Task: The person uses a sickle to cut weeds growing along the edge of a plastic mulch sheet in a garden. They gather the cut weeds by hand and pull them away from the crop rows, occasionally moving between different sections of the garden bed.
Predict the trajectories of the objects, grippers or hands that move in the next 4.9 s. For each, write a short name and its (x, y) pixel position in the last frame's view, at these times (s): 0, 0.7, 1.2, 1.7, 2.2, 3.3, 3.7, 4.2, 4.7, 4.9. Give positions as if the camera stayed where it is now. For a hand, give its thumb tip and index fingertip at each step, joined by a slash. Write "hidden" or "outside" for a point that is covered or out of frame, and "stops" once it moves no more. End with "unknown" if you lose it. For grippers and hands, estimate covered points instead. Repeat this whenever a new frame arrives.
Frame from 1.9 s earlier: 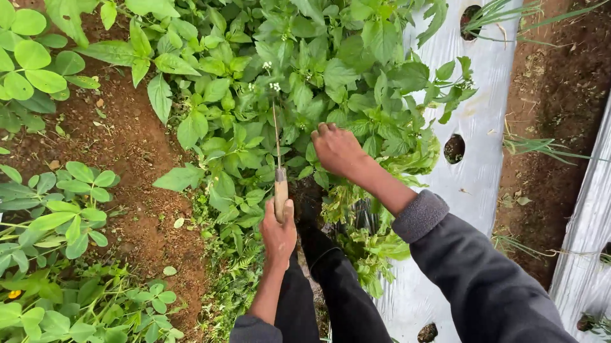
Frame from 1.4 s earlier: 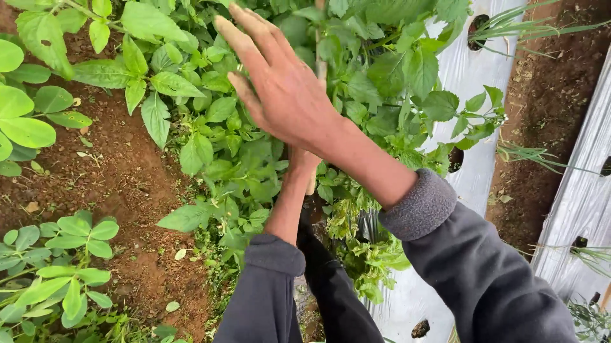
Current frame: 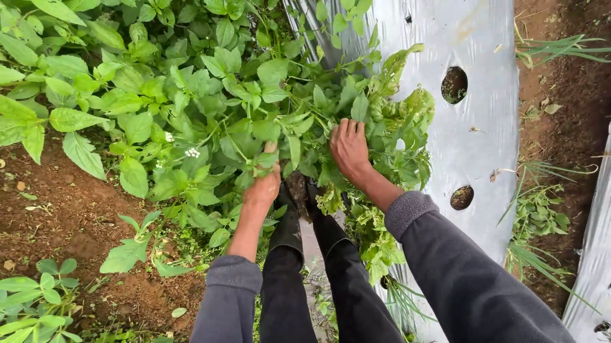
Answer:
sickle with wooden handle: (271, 143) (290, 113) (286, 183) (288, 158) (302, 151) (304, 150) (252, 174) (248, 212) (171, 80) outside
large bunch of leafy weeds: (329, 110) (354, 127) (368, 138) (401, 151) (392, 146) (421, 127) (516, 95) (472, 109) (414, 45) outside
left hand: (276, 165)/(267, 174) (292, 143)/(285, 150) (286, 208)/(274, 213) (293, 189)/(284, 195) (296, 177)/(286, 173) (309, 177)/(306, 183) (264, 185)/(267, 194) (269, 240)/(266, 255) (203, 130)/(194, 127) (162, 40)/(156, 39)
right hand: (342, 141)/(343, 132) (341, 163)/(342, 151) (354, 164)/(350, 157) (394, 179)/(387, 174) (369, 164)/(363, 142) (428, 141)/(426, 127) (501, 110)/(517, 106) (464, 119)/(445, 104) (377, 58)/(362, 57) (298, 9)/(296, 0)

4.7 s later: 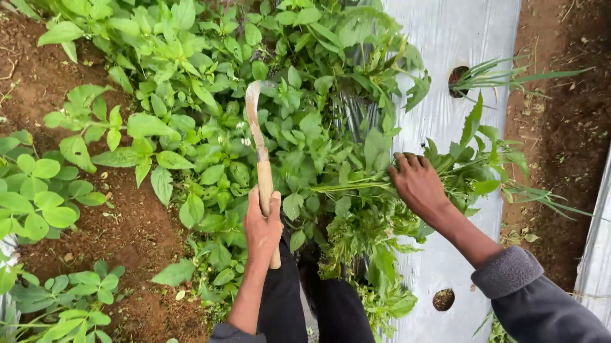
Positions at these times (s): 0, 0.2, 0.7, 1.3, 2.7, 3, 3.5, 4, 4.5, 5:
sickle with wooden handle: (263, 157) (254, 90) (285, 32) (306, 72) (316, 25) (318, 27) (304, 22) (303, 34) (288, 48) (295, 58)
large bunch of leafy weeds: (430, 173) (388, 124) (367, 19) (396, 52) outside (400, 28) (398, 24) (386, 39) (391, 45) (388, 61)
left hand: (274, 196)/(263, 189) (266, 131)/(258, 127) (278, 73)/(275, 58) (302, 96)/(301, 90) (300, 57)/(302, 50) (306, 59)/(304, 52) (287, 56)/(283, 53) (291, 56)/(289, 53) (278, 90)/(275, 86) (282, 78)/(281, 75)
right hand: (403, 177)/(393, 172) (357, 133)/(357, 126) (322, 49)/(320, 6) (369, 65)/(369, 53) (347, 18)/outside (363, 44)/(365, 30) (359, 39)/(364, 30) (351, 47)/(358, 49) (354, 62)/(359, 59) (349, 73)/(353, 67)

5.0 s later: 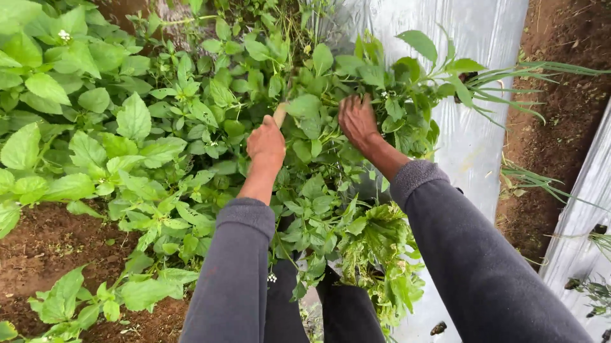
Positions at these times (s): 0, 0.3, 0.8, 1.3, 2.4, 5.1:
sickle with wooden handle: (283, 107) (272, 134) (263, 132) (298, 115) (297, 148) (253, 333)
large bunch of leafy weeds: (391, 95) (387, 100) (392, 101) (394, 97) (396, 115) (517, 185)
left hand: (273, 134)/(270, 131) (265, 176)/(261, 171) (261, 189)/(257, 182) (276, 151)/(275, 146) (283, 198)/(277, 187) outside
right hand: (347, 113)/(350, 102) (353, 116)/(353, 106) (352, 124)/(351, 116) (350, 124)/(350, 117) (360, 145)/(358, 136) outside/(559, 333)

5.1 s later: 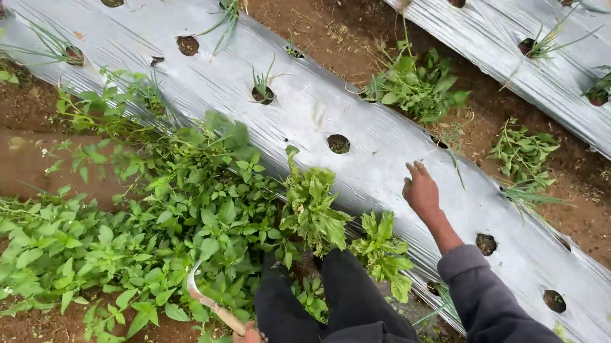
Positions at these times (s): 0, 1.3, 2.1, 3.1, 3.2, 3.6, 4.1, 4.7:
sickle with wooden handle: (212, 305) (183, 192) (213, 181) (220, 242) (228, 242) (260, 252) (280, 275) (202, 275)
thick-stemmed weed with ragged leaves: (224, 138) (177, 148) (202, 149) (313, 121) (343, 97) (314, 115) stops
small yellowish leaf scrap: hidden hidden hidden (211, 196) (221, 196) (251, 202) (257, 217) (281, 241)
left hand: (249, 323)/(233, 335) (201, 211)/(203, 213) (220, 205)/(217, 205) (239, 262)/(240, 272) (248, 263)/(247, 274) (279, 274)/(280, 284) (298, 296)/(298, 304) (230, 277)/(235, 284)
right hand: (408, 181)/(409, 164) (207, 158)/(213, 144) (234, 160)/(240, 159) (364, 122)/(361, 124) (389, 103)/(396, 102) (322, 194)/(324, 191) (260, 228)/(262, 221) (284, 242)/(280, 238)

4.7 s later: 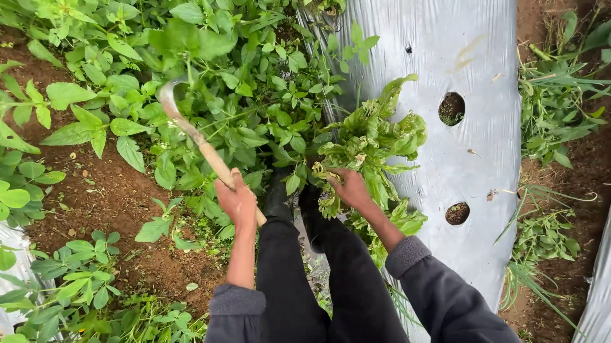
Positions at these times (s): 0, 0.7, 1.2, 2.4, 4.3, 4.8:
sickle with wooden handle: (200, 142) (270, 154) (128, 123) outside hidden hidden
left hand: (236, 171)/(236, 183) (277, 198)/(268, 206) (163, 169)/(160, 175) outside unknown
right hand: (329, 180)/(325, 171) (313, 172)/(319, 163) (281, 146)/(291, 139) (269, 6)/(276, 20) outside outside

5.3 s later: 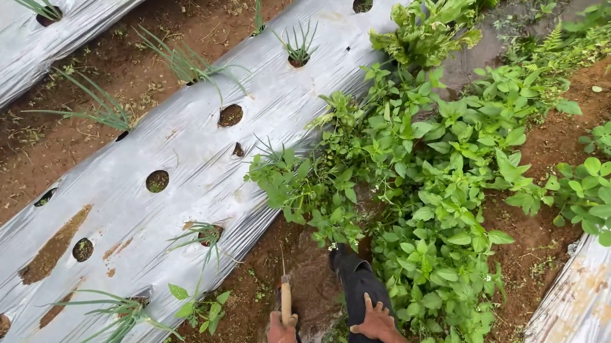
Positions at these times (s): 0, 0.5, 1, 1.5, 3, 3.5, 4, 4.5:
sickle with wooden handle: (285, 280) (270, 297) (272, 276) (302, 215) (302, 233) (280, 159) (255, 121) (229, 146)
small bunch of leafy weeds: (305, 195) (305, 195) (303, 183) (349, 224) (363, 238) (371, 209) (366, 146) (264, 86)
left hand: (294, 308)/(286, 319) (267, 330)/(265, 328) (272, 301)/(268, 305) (298, 237)/(294, 242) (293, 253)/(283, 266) (272, 184)/(258, 191) (244, 143)/(230, 147) (214, 160)/(207, 159)
right hand: (349, 324)/(365, 291) (330, 334)/(344, 317) (315, 194)/(309, 191) (343, 213)/(347, 207) (368, 245)/(371, 253) (362, 224)/(368, 228) (352, 152)/(353, 157) (274, 66)/(271, 65)

